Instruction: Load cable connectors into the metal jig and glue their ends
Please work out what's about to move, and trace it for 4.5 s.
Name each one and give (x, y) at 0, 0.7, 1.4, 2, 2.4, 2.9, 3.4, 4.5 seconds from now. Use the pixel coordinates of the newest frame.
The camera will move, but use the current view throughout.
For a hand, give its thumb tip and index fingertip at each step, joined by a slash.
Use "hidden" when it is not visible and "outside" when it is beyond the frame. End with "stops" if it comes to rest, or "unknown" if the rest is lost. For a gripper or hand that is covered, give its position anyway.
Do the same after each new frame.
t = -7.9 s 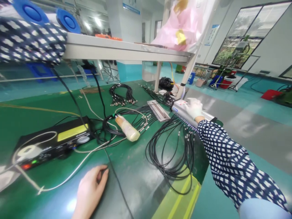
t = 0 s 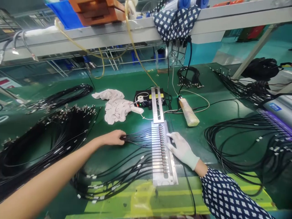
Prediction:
bundle of black cables with connectors: (103, 159) (99, 157) (101, 161) (104, 164) (108, 164) (108, 163) (104, 164) (105, 151)
left hand: (124, 142)/(121, 142) (118, 133)/(114, 138) (119, 143)/(116, 140) (136, 156)/(129, 160) (135, 149)/(131, 154) (133, 150)/(129, 154) (130, 153)/(128, 145) (123, 159)/(114, 167)

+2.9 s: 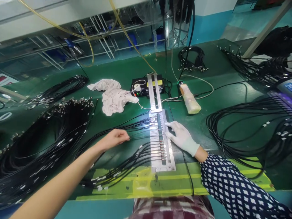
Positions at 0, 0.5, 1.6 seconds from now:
bundle of black cables with connectors: (107, 153) (104, 154) (103, 142)
left hand: (132, 139)/(128, 143) (129, 143)/(127, 136) (122, 148)/(114, 156)

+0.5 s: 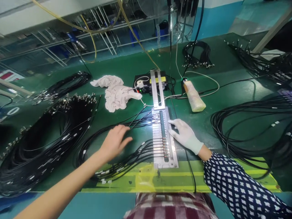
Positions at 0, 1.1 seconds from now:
bundle of black cables with connectors: (107, 149) (107, 137)
left hand: (132, 139)/(130, 132) (125, 144)/(118, 152)

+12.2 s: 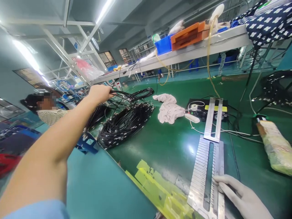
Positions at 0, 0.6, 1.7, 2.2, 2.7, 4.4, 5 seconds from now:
bundle of black cables with connectors: (118, 97) (117, 93) (152, 187) (168, 179) (174, 172) (149, 160) (164, 143)
left hand: (119, 97)/(114, 99) (115, 90)/(109, 90) (160, 210)/(155, 209) unknown
right hand: (219, 182)/(214, 180) (221, 182)/(217, 179) (178, 141)/(168, 146) (173, 134)/(169, 132) (190, 128)/(187, 125) (201, 187)/(185, 193) (199, 216)/(202, 218)

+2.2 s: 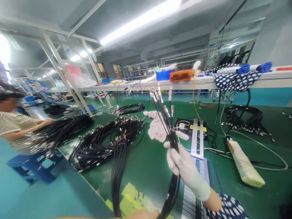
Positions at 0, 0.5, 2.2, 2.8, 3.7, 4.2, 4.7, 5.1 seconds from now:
slotted metal jig with hinged lid: (199, 167) (199, 167) (199, 167) (199, 167) (202, 190) (202, 181) stops
bundle of black cables with connectors: (167, 195) (167, 191) (144, 178) (154, 161) (153, 170) (157, 166) stops
right hand: (170, 148)/(165, 147) (183, 144)/(179, 141) (194, 202)/(179, 214) outside (213, 179)/(210, 178) stops

